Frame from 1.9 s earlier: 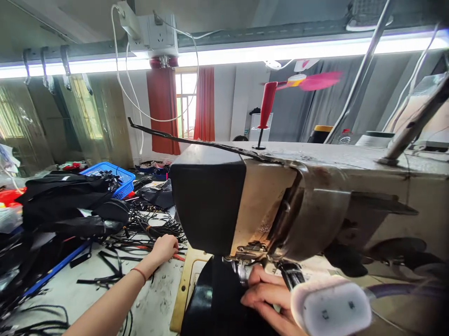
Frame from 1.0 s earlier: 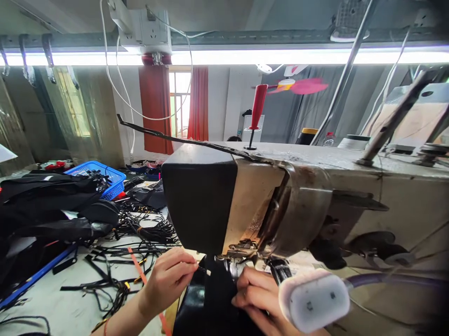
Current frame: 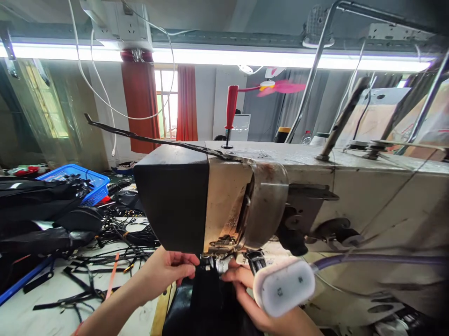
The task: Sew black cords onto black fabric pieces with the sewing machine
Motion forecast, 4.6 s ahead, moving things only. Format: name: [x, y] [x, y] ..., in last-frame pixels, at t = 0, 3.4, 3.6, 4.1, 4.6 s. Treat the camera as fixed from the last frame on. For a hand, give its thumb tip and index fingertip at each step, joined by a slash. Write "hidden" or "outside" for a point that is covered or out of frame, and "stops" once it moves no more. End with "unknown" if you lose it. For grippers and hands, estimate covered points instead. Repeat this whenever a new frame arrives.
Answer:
black fabric piece: [203, 303] [196, 298] [192, 305] [191, 309] [192, 312]
black cord with yellow tip: hidden [96, 314] [96, 314] [96, 321] [159, 280]
left hand: [195, 268]/[197, 268] [136, 253]/[139, 256] [104, 284]/[93, 289] [113, 287]/[109, 293] [156, 258]/[161, 258]
right hand: [235, 289]/[220, 280] [224, 285]/[222, 284] [221, 285]/[221, 286] [219, 287]/[220, 289] [217, 294]/[215, 286]

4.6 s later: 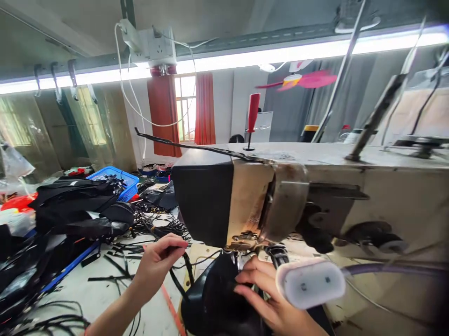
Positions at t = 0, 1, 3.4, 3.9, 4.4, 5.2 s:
black fabric piece: [216, 301] [232, 305] [235, 293] [237, 296] [228, 296] [229, 293]
black cord with yellow tip: [187, 267] [218, 281] [217, 260] stops
left hand: [182, 249]/[186, 250] [214, 282]/[221, 292] [229, 261]/[225, 272] [228, 259]/[228, 269] stops
right hand: [240, 289]/[237, 282] [249, 285]/[243, 286] unknown

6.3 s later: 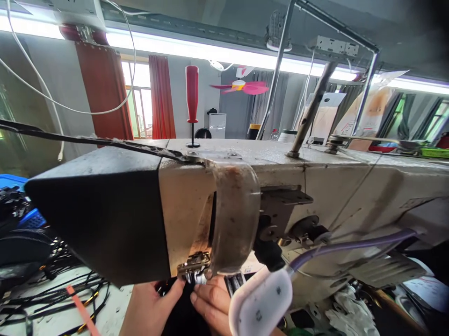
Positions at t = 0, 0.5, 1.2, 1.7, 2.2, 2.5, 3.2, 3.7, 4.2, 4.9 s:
black fabric piece: [184, 316] [195, 317] [164, 329] outside outside outside outside outside outside outside
black cord with yellow tip: hidden hidden outside outside outside outside outside outside outside [156, 309]
right hand: [203, 311]/[188, 301] [204, 297]/[195, 284] [199, 291]/[193, 295] [197, 293]/[191, 297] [197, 293]/[192, 299] [198, 292]/[191, 296] [197, 292]/[192, 298] [197, 293]/[192, 297] [197, 293]/[192, 295] [198, 299]/[192, 302]

